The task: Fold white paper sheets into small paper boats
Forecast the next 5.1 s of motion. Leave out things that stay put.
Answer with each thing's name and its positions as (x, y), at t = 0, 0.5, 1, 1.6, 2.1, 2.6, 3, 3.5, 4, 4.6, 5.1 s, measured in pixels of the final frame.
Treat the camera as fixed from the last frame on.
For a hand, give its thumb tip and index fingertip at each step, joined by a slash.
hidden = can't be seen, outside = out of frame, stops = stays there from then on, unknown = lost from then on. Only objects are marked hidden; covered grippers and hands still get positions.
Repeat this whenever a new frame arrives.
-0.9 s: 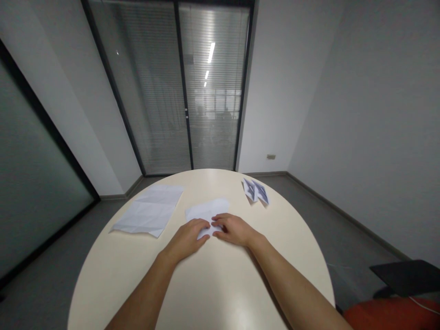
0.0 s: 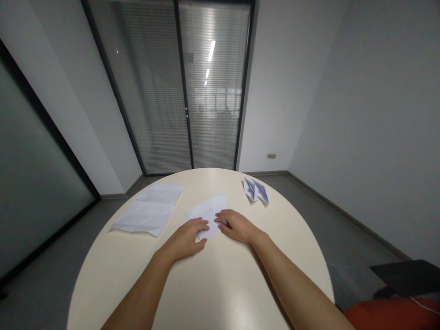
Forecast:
folded white paper sheet: (208, 215) (207, 215) (207, 215) (208, 217) (208, 218) (209, 220) (209, 222) (214, 219) (216, 224) (218, 228) (216, 230)
left hand: (202, 240)/(210, 229) (205, 236)/(210, 228) (203, 224)/(203, 228) (201, 226)/(205, 214) (204, 226)/(206, 222) (207, 232)/(207, 217) (212, 238)/(208, 218) (202, 231)/(210, 222) (206, 234)/(216, 229) (213, 234)/(214, 224) (218, 239)/(215, 223)
right hand: (220, 225)/(213, 222) (217, 233)/(214, 228) (217, 230)/(216, 230) (219, 229)/(210, 219) (218, 227)/(212, 223) (217, 233)/(207, 226) (215, 231)/(206, 223) (221, 227)/(217, 224) (215, 230)/(215, 219) (216, 232)/(214, 217) (219, 226)/(220, 209)

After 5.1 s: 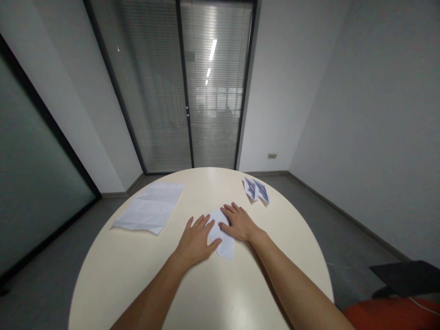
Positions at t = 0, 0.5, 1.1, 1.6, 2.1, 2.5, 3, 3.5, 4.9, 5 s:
folded white paper sheet: (217, 229) (212, 224) (211, 223) (212, 222) (213, 224) (212, 225) (212, 225) (213, 224) (211, 220) (211, 220)
left hand: (219, 239)/(216, 223) (205, 228)/(209, 219) (213, 235)/(212, 223) (210, 233)/(212, 225) (204, 228)/(207, 221) (203, 227)/(206, 219) (202, 226)/(206, 218) (202, 226)/(210, 220) (210, 230)/(216, 221) (210, 230)/(216, 221)
right hand: (220, 225)/(221, 208) (220, 232)/(218, 218) (216, 235)/(213, 223) (218, 229)/(214, 223) (223, 223)/(219, 221) (222, 222)/(219, 221) (222, 221)/(217, 220) (223, 221)/(216, 219) (212, 227)/(213, 214) (213, 227)/(213, 214)

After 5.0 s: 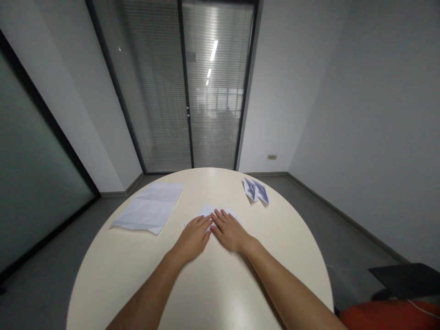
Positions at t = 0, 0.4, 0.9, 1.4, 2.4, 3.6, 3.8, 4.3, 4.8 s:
folded white paper sheet: (210, 220) (212, 219) (209, 228) (209, 232) (208, 238) (209, 238) (209, 237) (211, 243) (213, 243)
left hand: (209, 230)/(215, 221) (213, 230)/(214, 220) (209, 231)/(211, 227) (209, 232)/(210, 222) (203, 226)/(204, 215) (208, 233)/(206, 217) (208, 233)/(208, 218) (212, 250)/(220, 228) (213, 251)/(222, 230)
right hand: (212, 227)/(212, 214) (217, 221)/(216, 215) (215, 231)/(211, 222) (216, 240)/(211, 223) (215, 258)/(205, 230) (215, 246)/(210, 222) (217, 233)/(212, 222) (221, 223)/(211, 219) (220, 221)/(214, 216)

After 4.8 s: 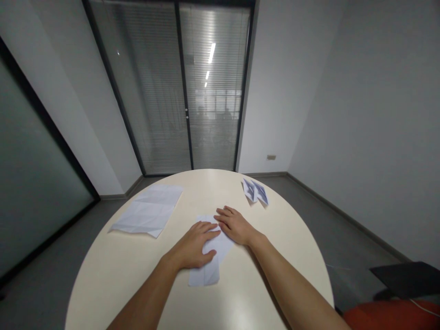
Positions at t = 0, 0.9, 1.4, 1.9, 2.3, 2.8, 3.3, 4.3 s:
folded white paper sheet: (212, 246) (211, 233) (212, 235) (211, 235) (207, 228) (212, 223) (213, 218) (210, 219)
left hand: (213, 253)/(222, 232) (204, 230)/(203, 220) (207, 234)/(204, 222) (207, 235)/(208, 224) (214, 239)/(211, 231) (208, 239)/(214, 235) (202, 221)/(203, 223) (194, 215)/(192, 210)
right hand: (220, 223)/(213, 218) (216, 237)/(213, 229) (220, 227)/(216, 218) (227, 222)/(216, 218) (224, 227)/(218, 227) (222, 229)/(215, 224) (222, 220)/(222, 220) (229, 209)/(228, 200)

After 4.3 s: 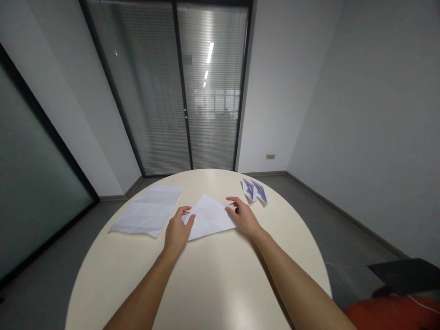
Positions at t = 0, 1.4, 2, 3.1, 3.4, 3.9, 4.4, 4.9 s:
folded white paper sheet: (208, 218) (214, 231) (214, 231) (208, 226) (209, 223) stops
left hand: (192, 215)/(190, 209) (208, 237)/(217, 234) (209, 240)/(217, 236) (203, 228)/(206, 220) (206, 230)/(209, 221) (205, 229)/(207, 220) (193, 225)/(195, 218) (189, 225)/(186, 220)
right hand: (227, 207)/(226, 199) (215, 224)/(207, 219) (217, 224)/(208, 215) (214, 226)/(209, 221) (215, 223)/(211, 216) (218, 222)/(214, 218) (227, 216)/(226, 215) (229, 216)/(229, 211)

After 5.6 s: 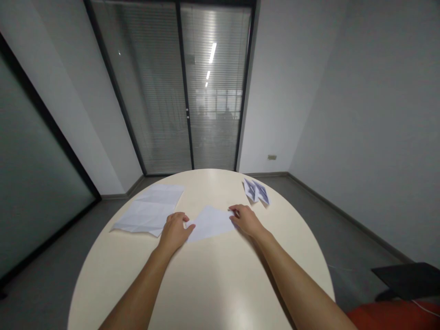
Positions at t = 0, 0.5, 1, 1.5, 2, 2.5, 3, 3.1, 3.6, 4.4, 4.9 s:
left hand: (191, 225)/(188, 222) (191, 225)/(192, 218) (191, 225)/(193, 222) (191, 225)/(193, 225) (191, 225)/(193, 227) (197, 228)/(194, 229) (201, 232)/(197, 228) (203, 233)/(199, 229) (205, 231)/(200, 228) stops
right hand: (233, 217)/(229, 209) (232, 218)/(229, 207) (232, 218)/(230, 223) (233, 217)/(228, 220) (234, 218)/(230, 222) (233, 219)/(227, 218) (225, 227)/(228, 222) (224, 228)/(227, 220) (224, 225)/(228, 216) (221, 221)/(227, 215) (225, 222)/(231, 219)

